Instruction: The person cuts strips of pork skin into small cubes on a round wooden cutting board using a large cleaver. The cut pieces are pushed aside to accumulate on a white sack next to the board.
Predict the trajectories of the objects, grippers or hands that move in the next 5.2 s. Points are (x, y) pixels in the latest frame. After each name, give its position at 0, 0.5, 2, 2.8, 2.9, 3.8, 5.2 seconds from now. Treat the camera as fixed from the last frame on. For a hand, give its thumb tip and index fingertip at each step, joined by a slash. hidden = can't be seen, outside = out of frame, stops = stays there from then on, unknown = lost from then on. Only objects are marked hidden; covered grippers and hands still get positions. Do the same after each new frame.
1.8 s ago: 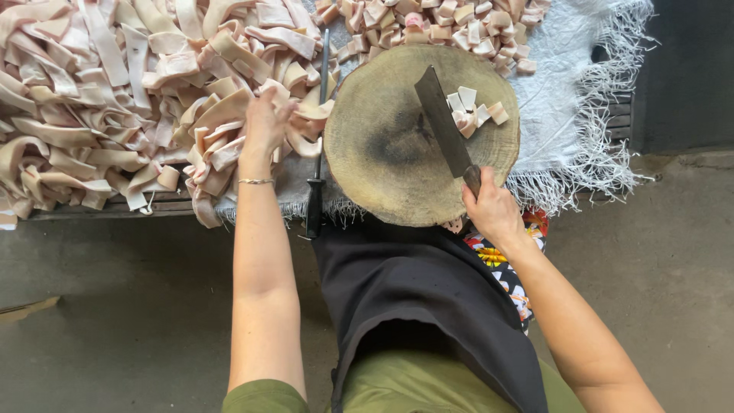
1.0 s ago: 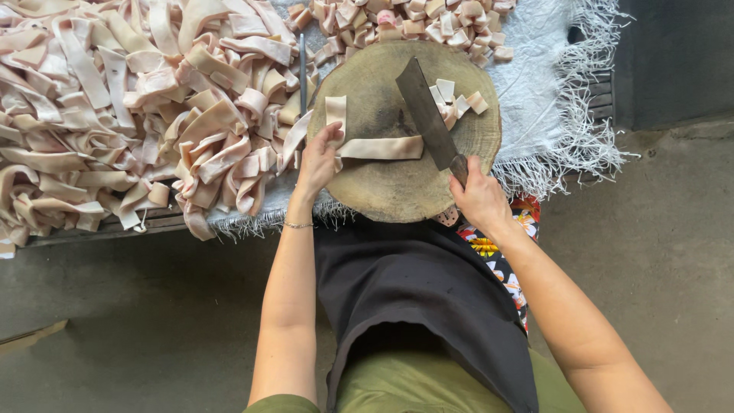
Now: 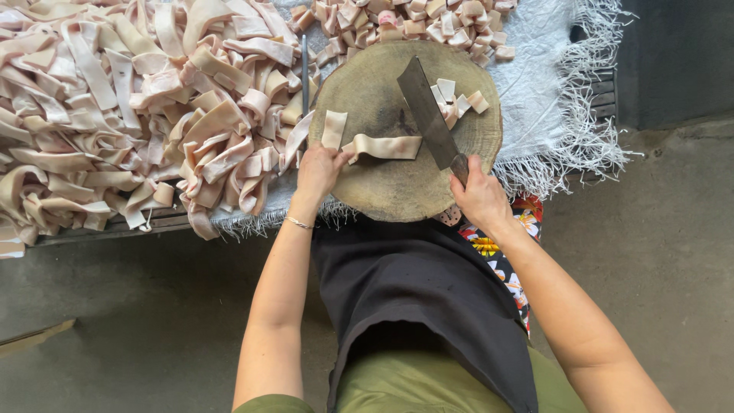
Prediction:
large cleaver: (431, 120) (427, 123) (432, 130) (404, 92) (409, 84) (414, 136) (422, 147)
long pork skin strip: (383, 147) (383, 147) (379, 139) (377, 146) (376, 146) (367, 150) (382, 136)
left hand: (352, 155)/(341, 157) (368, 167)/(369, 126) (409, 136)/(405, 114) (409, 133)/(412, 122) (410, 145)/(406, 116) (394, 128)/(395, 126) (392, 124)/(397, 116)
right hand: (451, 177)/(469, 163) (448, 181)/(464, 167) (451, 186)/(464, 170) (429, 147)/(442, 128) (430, 139)/(447, 117) (440, 190)/(453, 169) (447, 201)/(461, 178)

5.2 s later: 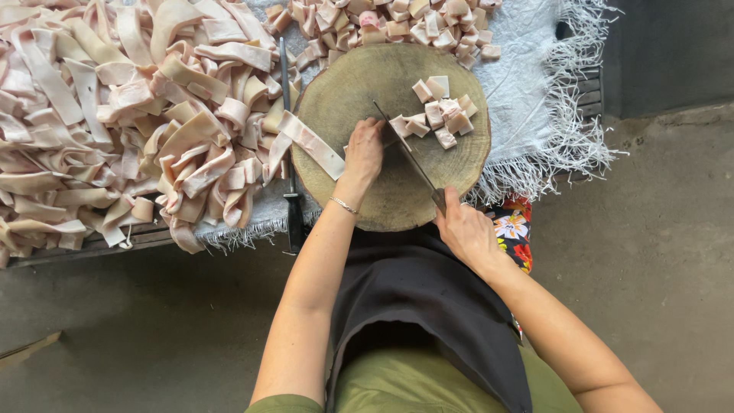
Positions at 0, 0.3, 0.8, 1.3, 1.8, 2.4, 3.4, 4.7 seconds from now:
large cleaver: (411, 157) (389, 117) (403, 114) (409, 160) (379, 95) (408, 142) (387, 95) (385, 95)
long pork skin strip: (369, 145) (372, 141) (374, 137) (380, 137) stops
left hand: (378, 132)/(384, 123) (377, 137)/(386, 124) (367, 136)/(371, 119) (375, 132)/(382, 125) (381, 136)/(389, 125) (375, 135)/(379, 125) (372, 131)/(369, 114) (367, 136)/(367, 115)
right hand: (438, 211)/(450, 188) (420, 172)/(432, 152) (429, 170)/(443, 148) (434, 215)/(448, 195) (410, 153)/(422, 136) (433, 197)/(446, 180) (414, 148)/(428, 128) (414, 151)/(428, 133)

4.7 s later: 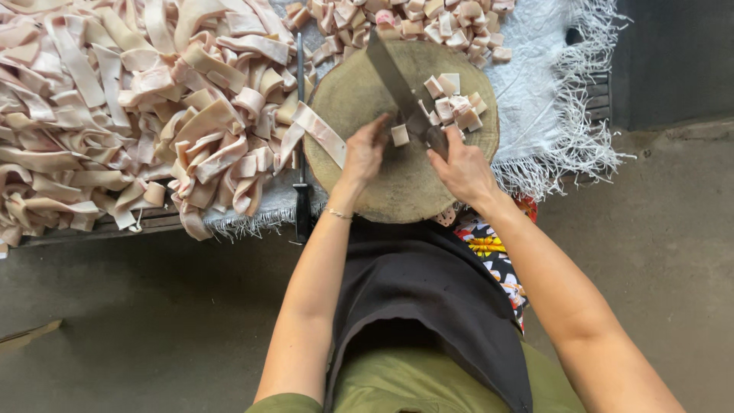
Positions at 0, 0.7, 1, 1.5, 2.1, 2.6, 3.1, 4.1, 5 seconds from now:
large cleaver: (405, 95) (435, 136) (441, 131) (430, 138) (420, 138) (394, 86) (415, 161) (417, 116) (390, 123)
flat pale pork skin strip: (321, 134) (316, 127) (367, 135) (381, 146) (374, 151) (374, 149) (366, 151) (371, 148) (374, 136)
left hand: (384, 135)/(385, 115) (299, 112)/(300, 109) (365, 128)/(367, 128) (401, 148)/(396, 123) (396, 138)/(401, 131) (393, 148)/(390, 116) (387, 141)/(385, 133) (370, 163)/(363, 137) (380, 138)/(386, 128)
right hand: (431, 152)/(446, 134) (456, 190)/(470, 176) (460, 189)/(477, 173) (452, 197)/(465, 180) (448, 193)/(458, 177) (422, 137)/(435, 115) (443, 215)/(455, 193) (439, 170)/(453, 154) (425, 179)/(434, 156)

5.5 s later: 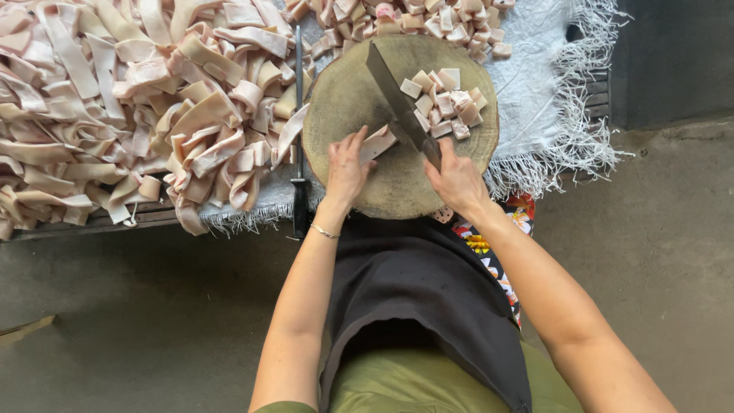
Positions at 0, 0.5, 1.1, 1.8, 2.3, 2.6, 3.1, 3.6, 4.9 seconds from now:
large cleaver: (401, 104) (417, 161) (426, 172) (395, 99) (410, 164) (404, 162) (375, 86) (508, 99) (462, 34)
flat pale pork skin strip: (374, 145) (383, 141) (395, 139) (384, 141) (384, 135) (384, 139) (385, 140) hidden hidden
left hand: (373, 166)/(366, 127) (390, 151)/(387, 126) (390, 142)/(395, 129) (375, 163)/(364, 121) (378, 136)/(377, 128) (381, 135)/(378, 138) (387, 143)/(384, 132) (397, 115)/(379, 95) (309, 4)/outside
right hand: (426, 162)/(440, 146) (444, 216)/(456, 195) (445, 224)/(459, 206) (421, 152)/(435, 131) (437, 220)/(448, 200) (432, 215)/(445, 195) (401, 139)/(417, 114) (503, 172)/(518, 161) (465, 105)/(481, 86)

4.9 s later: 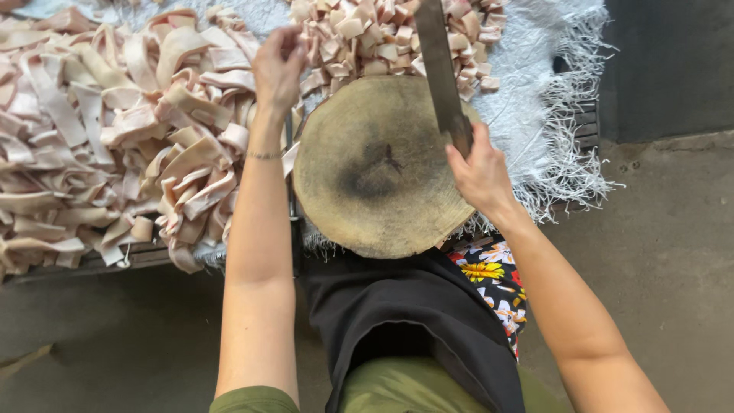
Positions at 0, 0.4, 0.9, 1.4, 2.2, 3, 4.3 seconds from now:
large cleaver: (443, 78) (437, 146) (432, 141) (436, 140) (451, 144) (429, 162) (420, 117)
thick tan pork skin strip: hidden hidden hidden (375, 152) (397, 159) (395, 150) (394, 151)
narrow whitish pork skin strip: (289, 161) (293, 153) (289, 155) (324, 160) (320, 173) stops
left hand: (300, 51)/(299, 36) (295, 177)/(281, 154) (291, 154)/(287, 138) (320, 164)/(308, 152) (387, 163)/(384, 148) (403, 146)/(405, 143) (396, 159)/(392, 139)
right hand: (449, 144)/(465, 125) (447, 205)/(464, 187) (446, 201)/(461, 184) (448, 200)/(464, 184) (462, 202)/(478, 187) (450, 216)/(465, 200) (439, 176)/(452, 162)

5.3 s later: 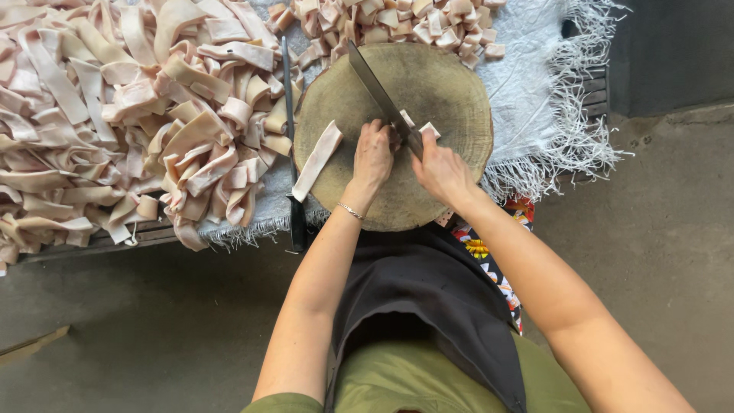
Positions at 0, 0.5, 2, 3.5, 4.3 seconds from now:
large cleaver: (384, 99) (409, 118) (399, 112) (418, 96) (426, 127)
thick tan pork skin strip: (390, 135) (379, 140) (373, 137) (372, 131) hidden
narrow whitish pork skin strip: (317, 161) (317, 161) (317, 161) (317, 161) (365, 131)
left hand: (392, 144)/(393, 137) (363, 143)/(353, 116) (372, 157)/(357, 127) (368, 141)/(361, 111) (356, 132)/(357, 126)
right hand: (416, 157)/(430, 137) (432, 177)/(445, 161) (425, 169)/(438, 152) (434, 156)/(442, 145) (446, 185)/(460, 166)

